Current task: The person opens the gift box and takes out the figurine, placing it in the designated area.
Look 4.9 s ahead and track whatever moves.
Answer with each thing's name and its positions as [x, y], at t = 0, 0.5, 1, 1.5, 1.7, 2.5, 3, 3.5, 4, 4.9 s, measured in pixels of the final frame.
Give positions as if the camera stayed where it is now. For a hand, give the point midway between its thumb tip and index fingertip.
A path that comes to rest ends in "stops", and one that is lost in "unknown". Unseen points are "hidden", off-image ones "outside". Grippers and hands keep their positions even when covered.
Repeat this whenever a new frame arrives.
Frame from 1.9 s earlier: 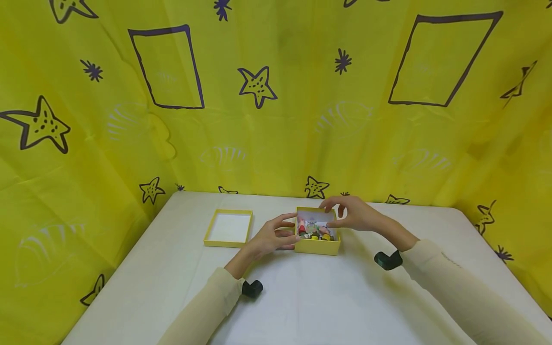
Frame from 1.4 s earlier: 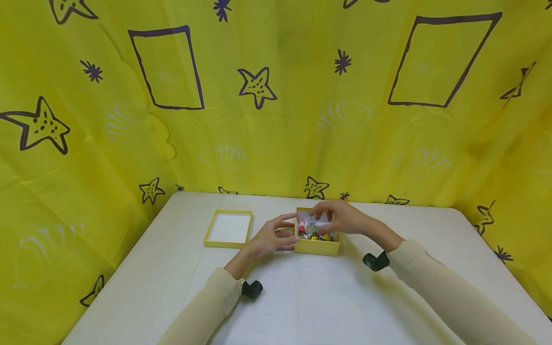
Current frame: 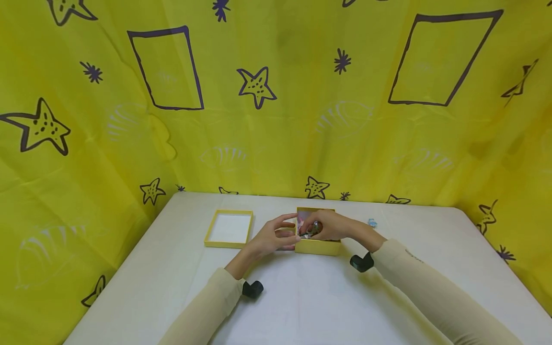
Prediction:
tiny gray figurine: hidden hidden [307, 236] [307, 234] [308, 232] [324, 221] [337, 219] [346, 218] [365, 220] [381, 224]
right hand: [310, 240] [311, 240] [310, 240] [311, 239] [312, 234] [328, 223] [341, 219] [353, 218] [371, 219] [386, 224]

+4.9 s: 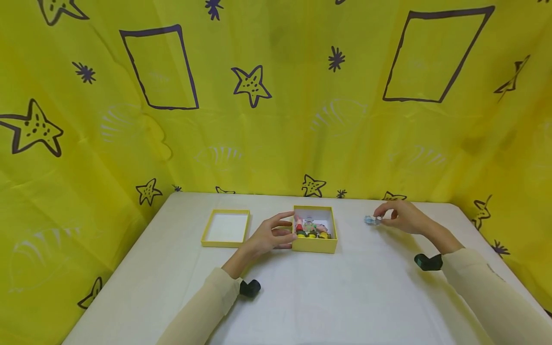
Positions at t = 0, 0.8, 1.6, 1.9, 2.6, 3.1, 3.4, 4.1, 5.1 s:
right hand: [382, 221] [382, 220] [379, 219] [379, 218] [380, 219] [381, 220] [379, 217] [364, 206] [334, 206]

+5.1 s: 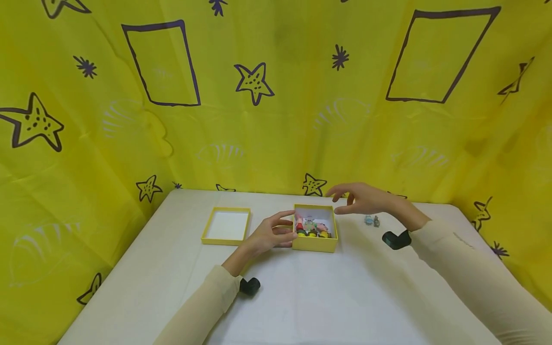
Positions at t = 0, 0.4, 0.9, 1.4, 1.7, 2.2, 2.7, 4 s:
right hand: [335, 206] [326, 214] [320, 223] [319, 225] stops

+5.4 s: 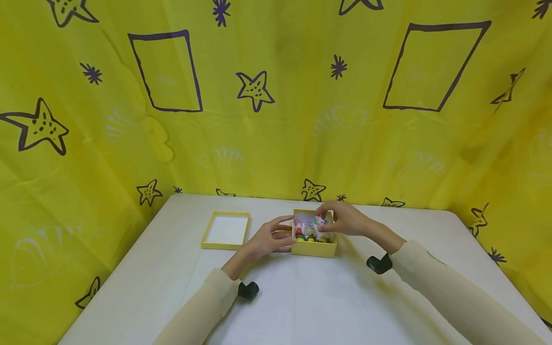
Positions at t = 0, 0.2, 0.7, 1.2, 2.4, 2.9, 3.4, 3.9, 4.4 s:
pink and green figurine: [323, 222] [323, 222] [326, 220] [335, 219] [370, 226] [379, 232] [383, 237] [380, 240] [378, 240]
right hand: [321, 224] [322, 224] [326, 223] [336, 222] [372, 230] [381, 235] [385, 240] [381, 241] [381, 241]

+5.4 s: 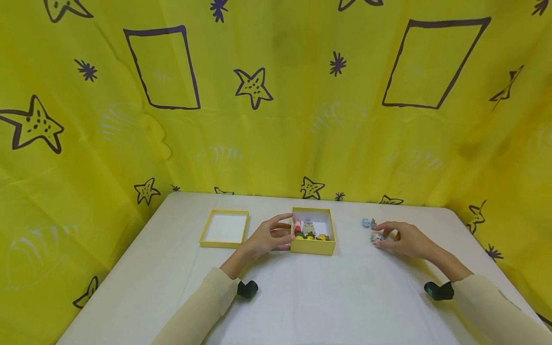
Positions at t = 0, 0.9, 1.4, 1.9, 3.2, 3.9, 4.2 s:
right hand: [380, 239] [384, 235] [381, 230] [372, 221] [333, 210] [313, 219] [310, 224]

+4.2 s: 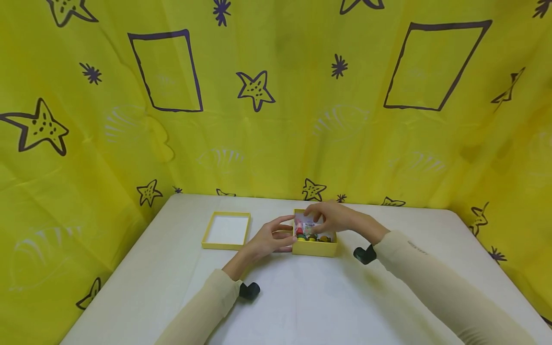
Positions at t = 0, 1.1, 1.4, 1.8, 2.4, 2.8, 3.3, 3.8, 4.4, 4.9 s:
gray and cream figurine: [309, 229] [308, 229] [308, 229] [308, 228] [308, 228] [309, 225] [312, 220] [314, 218] [324, 220] [344, 222]
right hand: [312, 226] [309, 230] [310, 228] [310, 230] [310, 228] [309, 226] [312, 221] [315, 218] [325, 221] [347, 223]

